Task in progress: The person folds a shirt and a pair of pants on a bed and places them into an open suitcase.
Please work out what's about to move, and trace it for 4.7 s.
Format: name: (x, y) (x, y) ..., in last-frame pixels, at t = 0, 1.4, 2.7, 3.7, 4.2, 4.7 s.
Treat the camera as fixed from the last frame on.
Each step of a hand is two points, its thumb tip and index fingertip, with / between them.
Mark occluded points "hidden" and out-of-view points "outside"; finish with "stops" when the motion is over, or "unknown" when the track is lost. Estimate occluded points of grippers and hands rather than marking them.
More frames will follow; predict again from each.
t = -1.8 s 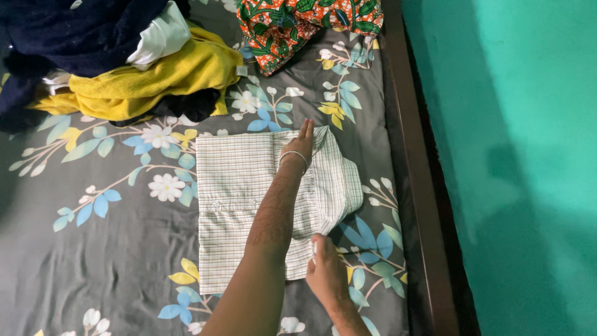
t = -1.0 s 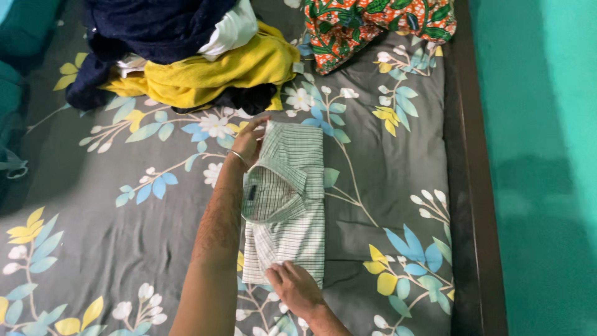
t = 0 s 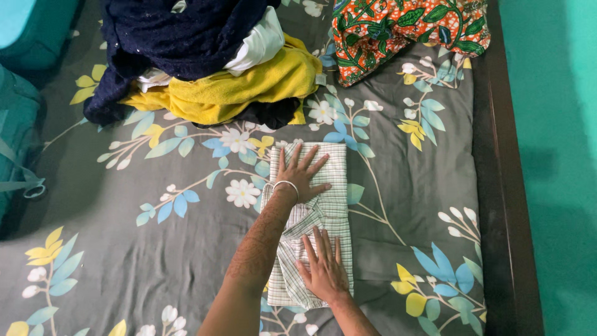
white checked collared shirt: (311, 224) (313, 219) (273, 231) (255, 222) (257, 219) (253, 224)
left hand: (330, 187)/(327, 155) (331, 300)/(321, 254) (243, 217)/(246, 201) (190, 213)/(173, 209) (178, 212)/(170, 211) (179, 206)/(169, 204)
right hand: (298, 262)/(305, 234) (302, 258)/(304, 230) (288, 245)/(286, 240) (312, 204)/(323, 207) (317, 208)/(326, 209) (320, 207)/(328, 209)

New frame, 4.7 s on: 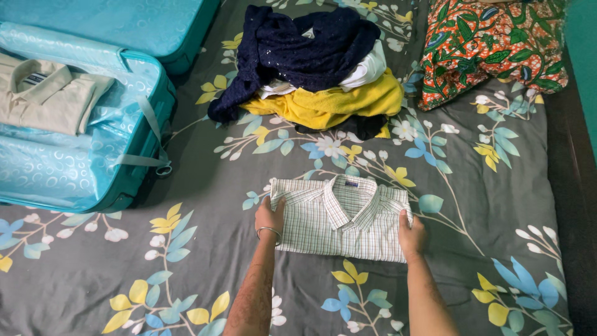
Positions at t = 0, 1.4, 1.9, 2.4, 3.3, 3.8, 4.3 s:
white checked collared shirt: (341, 220) (307, 289) (197, 315) (100, 330) outside outside outside
left hand: (285, 197)/(272, 196) (213, 300)/(201, 294) outside outside outside outside outside
right hand: (401, 211)/(404, 215) (376, 241)/(384, 233) (279, 246)/(293, 246) (191, 253)/(209, 245) (89, 212)/(114, 204) (52, 213)/(78, 210) (50, 181)/(74, 176)

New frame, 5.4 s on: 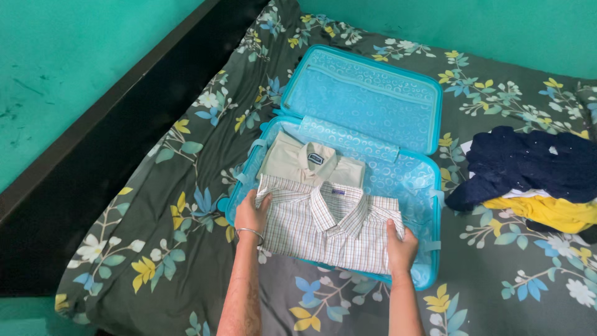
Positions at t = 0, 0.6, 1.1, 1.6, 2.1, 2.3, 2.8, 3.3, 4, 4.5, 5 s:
white checked collared shirt: (328, 227) (313, 224) (311, 225) (312, 223) (308, 220) (309, 220) (304, 226) stops
left hand: (272, 196)/(261, 195) (268, 197)/(258, 192) (262, 208)/(252, 193) (269, 216)/(263, 193) (285, 243)/(282, 195) (276, 244)/(284, 196) (294, 234)/(287, 199) (338, 241)/(326, 204) (421, 276)/(395, 244) (456, 298)/(426, 260) (476, 298)/(454, 254)
right hand: (389, 221)/(391, 221) (362, 224)/(367, 226) (361, 241)/(360, 237) (349, 233)/(358, 229) (320, 258)/(345, 217) (322, 261)/(345, 218) (326, 248)/(347, 216) (350, 241)/(367, 215) (436, 272)/(448, 248) (463, 292)/(470, 263) (487, 288)/(498, 262)

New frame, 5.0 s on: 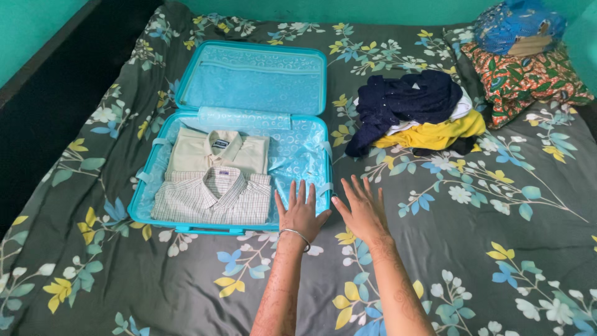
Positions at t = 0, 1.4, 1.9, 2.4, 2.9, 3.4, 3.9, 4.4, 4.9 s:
left hand: (330, 212)/(310, 183) (435, 185)/(416, 162) (443, 189)/(429, 168) (476, 196)/(463, 177) (502, 216)/(482, 199) (499, 218)/(483, 200) (509, 209)/(474, 193) (517, 216)/(484, 202) (486, 210)/(459, 198)
right hand: (334, 201)/(345, 180) (435, 178)/(441, 155) (446, 186)/(454, 166) (488, 189)/(490, 169) (513, 202)/(510, 180) (515, 208)/(514, 186) (512, 210)/(511, 189) (527, 213)/(524, 193) (508, 203)/(504, 184)

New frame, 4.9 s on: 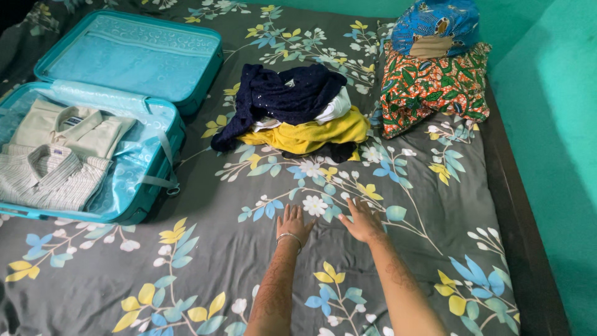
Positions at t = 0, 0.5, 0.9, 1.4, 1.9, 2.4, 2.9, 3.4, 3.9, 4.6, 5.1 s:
navy knit garment with sparkles: (285, 95) (285, 95) (285, 95) (279, 104) (302, 158) (303, 181) (315, 190) (323, 209) (328, 206) (326, 224) (330, 224)
left hand: (314, 221)/(299, 205) (302, 185)/(292, 172) (291, 132)/(293, 112) (296, 140)/(297, 132) (326, 208)/(332, 204) (305, 207)/(295, 193) (315, 215)/(320, 229) (320, 229)/(310, 223) (339, 238)/(342, 221) (311, 230)/(314, 230) (337, 274)/(334, 248)
right hand: (341, 217)/(349, 197) (330, 187)/(336, 171) (321, 169)/(326, 153) (319, 165)/(323, 155) (338, 201)/(333, 192) (348, 214)/(350, 204) (348, 224)/(344, 220) (368, 236)/(373, 231) (348, 233)/(348, 226) (364, 247)/(369, 232) (382, 235)/(375, 226)

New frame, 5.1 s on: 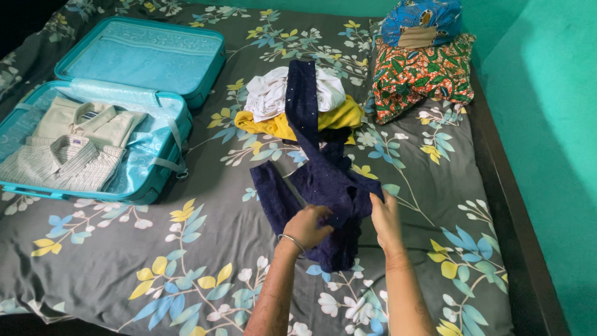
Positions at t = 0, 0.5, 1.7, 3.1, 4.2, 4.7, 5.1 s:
navy knit garment with sparkles: (326, 191) (328, 186) (354, 186) (324, 189) (337, 190) stops
left hand: (332, 226)/(329, 205) (333, 213)/(321, 188) (340, 208)/(333, 201) (322, 205)/(322, 204) (340, 225)/(341, 207) (343, 222)/(334, 195) (357, 228)/(357, 217)
right hand: (372, 192)/(366, 186) (371, 185)/(370, 172) (410, 191)/(406, 160) (348, 208)/(356, 184) (367, 218)/(363, 200) (359, 213)/(357, 205) (355, 209)/(360, 195)

